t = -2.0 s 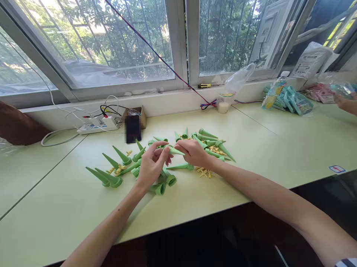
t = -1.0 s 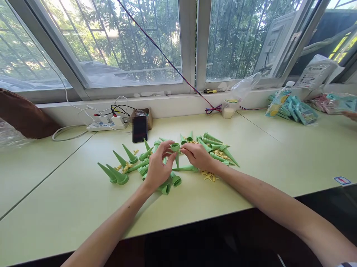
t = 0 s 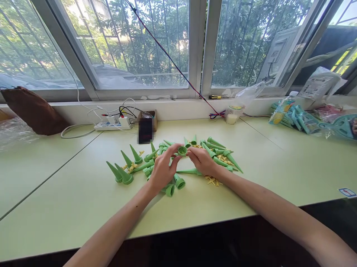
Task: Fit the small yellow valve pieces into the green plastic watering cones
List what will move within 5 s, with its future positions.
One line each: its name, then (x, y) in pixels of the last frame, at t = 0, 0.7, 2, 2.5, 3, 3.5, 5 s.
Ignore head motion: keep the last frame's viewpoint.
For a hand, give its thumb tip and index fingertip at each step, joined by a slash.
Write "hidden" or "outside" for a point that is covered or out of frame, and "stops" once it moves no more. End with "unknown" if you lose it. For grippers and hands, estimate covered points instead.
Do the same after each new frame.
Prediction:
green plastic watering cone: (182, 151) (182, 155) (182, 156) (186, 158) (184, 151) (182, 155) (182, 155)
left hand: (180, 156)/(183, 146) (176, 150)/(177, 151) (179, 151)/(181, 153) (187, 159)/(179, 146) (173, 147)/(175, 148) (181, 150)/(186, 154) (181, 151)/(180, 153)

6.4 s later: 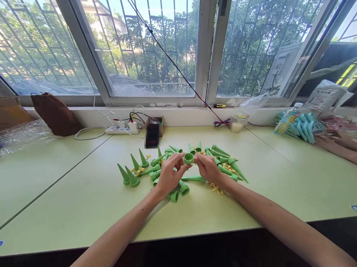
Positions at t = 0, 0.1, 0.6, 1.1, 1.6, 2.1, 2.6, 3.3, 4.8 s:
green plastic watering cone: (189, 158) (189, 158) (189, 159) (191, 162) (190, 162) (185, 158) (183, 160) (182, 161) (176, 156)
small yellow valve piece: (194, 157) (194, 157) (194, 158) hidden hidden hidden hidden (190, 166) (186, 156)
left hand: (191, 164)/(188, 157) (190, 164)/(187, 157) (185, 153)/(188, 160) (195, 168)/(191, 157) (192, 170)/(191, 154) (191, 165)/(184, 146) (191, 166)/(190, 153) (191, 167)/(189, 149) (188, 158)/(184, 159)
right hand: (195, 159)/(198, 166) (195, 158)/(198, 166) (196, 158)/(195, 164) (196, 159)/(194, 163) (195, 159)/(200, 167) (191, 161)/(195, 169) (189, 165)/(190, 169) (188, 167)/(184, 165) (196, 162)/(196, 161)

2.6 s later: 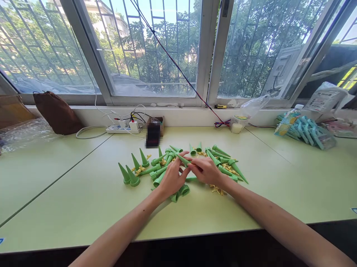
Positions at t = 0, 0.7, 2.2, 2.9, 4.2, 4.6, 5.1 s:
green plastic watering cone: (184, 160) (182, 161) (176, 156) (178, 157) (179, 160) (180, 161) (182, 162)
small yellow valve piece: hidden (191, 166) (186, 156) (187, 158) (186, 156) (185, 157) hidden
left hand: (192, 166)/(190, 153) (191, 168)/(190, 149) (189, 158)/(184, 159) (189, 159)/(185, 161) (187, 157)/(188, 157) (186, 159)/(189, 158) (184, 161)/(189, 158)
right hand: (190, 166)/(190, 170) (188, 167)/(185, 165) (196, 162)/(196, 162) (194, 163)/(194, 161) (193, 157)/(188, 155) (191, 162)/(183, 160) (192, 162)/(185, 163)

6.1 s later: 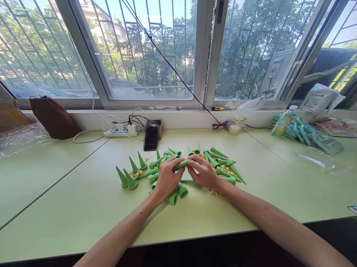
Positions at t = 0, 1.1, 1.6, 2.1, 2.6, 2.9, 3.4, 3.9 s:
left hand: (183, 164)/(188, 161) (183, 165)/(188, 161) (183, 168)/(189, 163) (183, 168)/(189, 165) (183, 169)/(189, 165) (183, 169)/(189, 165) (184, 168)/(186, 169) (187, 163)/(186, 163)

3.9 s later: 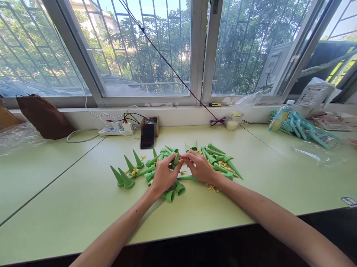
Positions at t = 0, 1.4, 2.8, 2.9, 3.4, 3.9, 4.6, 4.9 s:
green plastic watering cone: (176, 160) (178, 158) (183, 158) (182, 157) (183, 158) (183, 158) (183, 156) (182, 155)
small yellow valve piece: (180, 158) (182, 159) (187, 154) (187, 155) (187, 155) (188, 156) (187, 155) hidden
left hand: (183, 160)/(183, 161) (187, 161)/(186, 162) (179, 160)/(186, 157) (179, 157)/(184, 157) (182, 159)/(180, 154) (183, 161)/(181, 152) stops
right hand: (185, 159)/(180, 161) (184, 163)/(188, 169) (188, 156)/(190, 163) (187, 156)/(190, 162) (189, 155)/(190, 161) (190, 156)/(194, 163) (188, 156)/(194, 164) (186, 157)/(192, 165)

